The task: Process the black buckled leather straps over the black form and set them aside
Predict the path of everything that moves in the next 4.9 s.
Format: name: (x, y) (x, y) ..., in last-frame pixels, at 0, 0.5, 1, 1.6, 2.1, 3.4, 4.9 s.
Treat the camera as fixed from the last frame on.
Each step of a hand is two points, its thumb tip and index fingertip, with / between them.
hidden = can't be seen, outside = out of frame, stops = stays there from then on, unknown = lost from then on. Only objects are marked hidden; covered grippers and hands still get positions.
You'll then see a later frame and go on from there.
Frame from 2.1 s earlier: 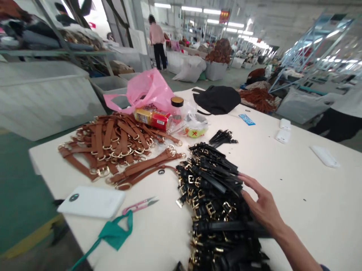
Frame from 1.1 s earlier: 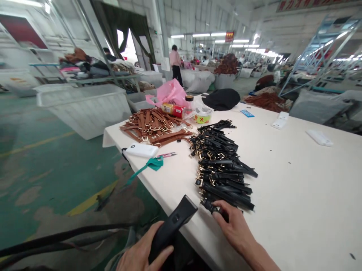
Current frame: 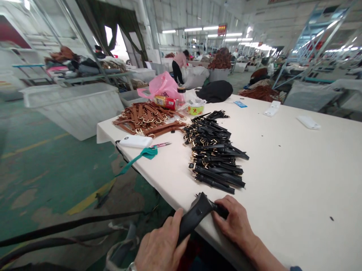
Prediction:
black handheld trimmer with hose: (191, 217) (198, 205) (200, 207) (192, 206) (207, 195) (186, 197) (189, 200)
black leather strap with gold buckle: (222, 211) (222, 208) (222, 207) (220, 208) (221, 208) (213, 204) (216, 203)
left hand: (182, 232)/(183, 211) (192, 221)/(190, 204) (188, 225)/(189, 206) (187, 222)/(185, 202) (204, 207)/(199, 197) (182, 211)/(177, 203) (183, 213)/(179, 200)
right hand: (218, 212)/(215, 207) (219, 208)/(220, 207) (219, 206)/(221, 206) (219, 209)/(219, 208) (218, 208)/(220, 208) (209, 202)/(207, 198) (211, 191)/(212, 194)

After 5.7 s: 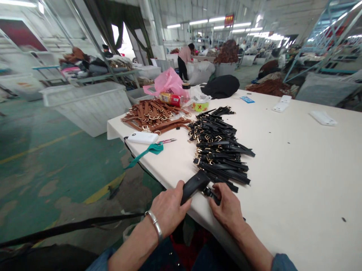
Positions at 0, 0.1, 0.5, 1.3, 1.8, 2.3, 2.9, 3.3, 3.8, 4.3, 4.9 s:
black handheld trimmer with hose: (192, 187) (188, 192) (194, 191) (194, 188) (188, 198) (191, 188) (185, 193) (184, 185) (191, 179) (194, 180) (190, 179)
left hand: (190, 200)/(184, 191) (185, 204)/(180, 194) (189, 204)/(185, 197) (191, 201)/(186, 194) (184, 210)/(181, 196) (187, 202)/(182, 193) (177, 201)/(179, 193) (169, 188)/(178, 183) (174, 178)/(184, 178) (177, 180)/(187, 178) (175, 179)/(184, 178)
right hand: (213, 199)/(213, 191) (213, 198)/(212, 193) (212, 197)/(213, 194) (212, 197)/(214, 195) (212, 198)/(212, 195) (212, 198)/(211, 194) (212, 198)/(208, 193) (210, 196)/(207, 189) (211, 191)/(208, 186) (212, 195)/(209, 190) (208, 191)/(208, 185)

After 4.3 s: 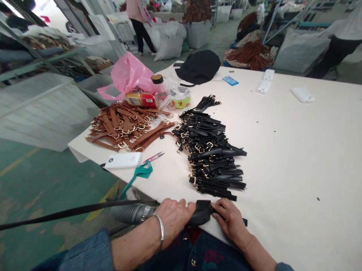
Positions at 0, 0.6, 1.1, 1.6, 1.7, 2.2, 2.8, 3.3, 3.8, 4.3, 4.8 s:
black handheld trimmer with hose: (197, 214) (192, 212) (203, 215) (203, 214) (200, 214) (195, 211) (186, 213) (188, 209) (189, 210) (182, 209) (176, 208)
left hand: (180, 222)/(189, 213) (177, 221)/(186, 212) (185, 217)/(193, 212) (186, 217)/(194, 213) (184, 219)/(193, 211) (182, 221)/(191, 211) (169, 224)/(180, 213) (177, 219)/(183, 209) (177, 220)/(183, 208) (171, 219)/(175, 210) (166, 219)/(169, 211)
right hand: (216, 214)/(212, 209) (212, 213)/(210, 205) (219, 209)/(214, 210) (218, 208)/(214, 209) (218, 208)/(214, 209) (218, 208)/(213, 208) (217, 209)/(212, 207) (227, 205)/(222, 201) (224, 219)/(221, 214) (218, 213)/(215, 209) (219, 213)/(208, 206)

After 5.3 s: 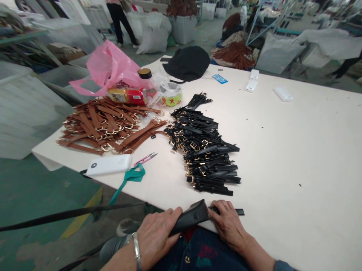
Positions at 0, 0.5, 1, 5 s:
black leather strap with gold buckle: (223, 211) (224, 213) (225, 214) (330, 210)
left hand: (177, 231)/(182, 216) (175, 233)/(183, 215) (183, 232)/(190, 215) unknown
right hand: (214, 218)/(205, 209) (219, 217)/(216, 207) (220, 217)/(216, 206) (303, 195)/(312, 187)

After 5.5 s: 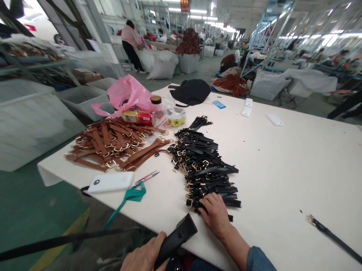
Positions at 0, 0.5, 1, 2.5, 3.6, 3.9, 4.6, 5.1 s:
black handheld trimmer with hose: hidden (179, 243) (182, 245) (198, 242) (188, 241) (198, 240) (192, 239) (178, 234)
black leather strap with gold buckle: (207, 209) (215, 231) (209, 237) (218, 241) (216, 239) (219, 240) (217, 238) (212, 237)
right hand: (202, 207)/(200, 203) (213, 231)/(210, 228) (202, 240)/(205, 236) (214, 243)/(210, 236) (215, 244)/(213, 233) (215, 242)/(212, 235) (215, 242)/(212, 231) (215, 243)/(214, 237)

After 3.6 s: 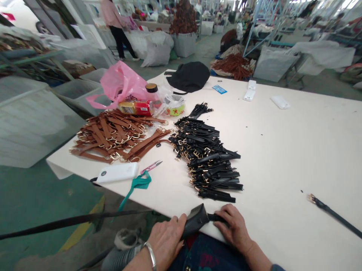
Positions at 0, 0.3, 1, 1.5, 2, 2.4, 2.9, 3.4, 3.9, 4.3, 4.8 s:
black handheld trimmer with hose: (193, 221) (202, 221) (196, 220) (184, 216) (203, 220) (204, 222) (197, 228) (193, 223) (189, 216) (195, 234) (191, 231)
left hand: (179, 241)/(186, 220) (188, 227)/(195, 218) (181, 237)/(190, 221) (176, 234)/(176, 218) (192, 241)/(193, 219) (194, 243)/(196, 222) (190, 246)/(190, 226) (188, 239)/(185, 222) (186, 234)/(182, 224) (188, 253)/(187, 237) (184, 251)/(183, 238)
right hand: (218, 223)/(216, 214) (218, 221)/(215, 215) (218, 221)/(215, 212) (218, 222)/(217, 217) (219, 220)/(218, 217) (220, 220)/(218, 216) (219, 221)/(218, 216) (219, 222)/(218, 217) (227, 220)/(222, 218) (234, 225)/(226, 221) (215, 226)/(212, 217)

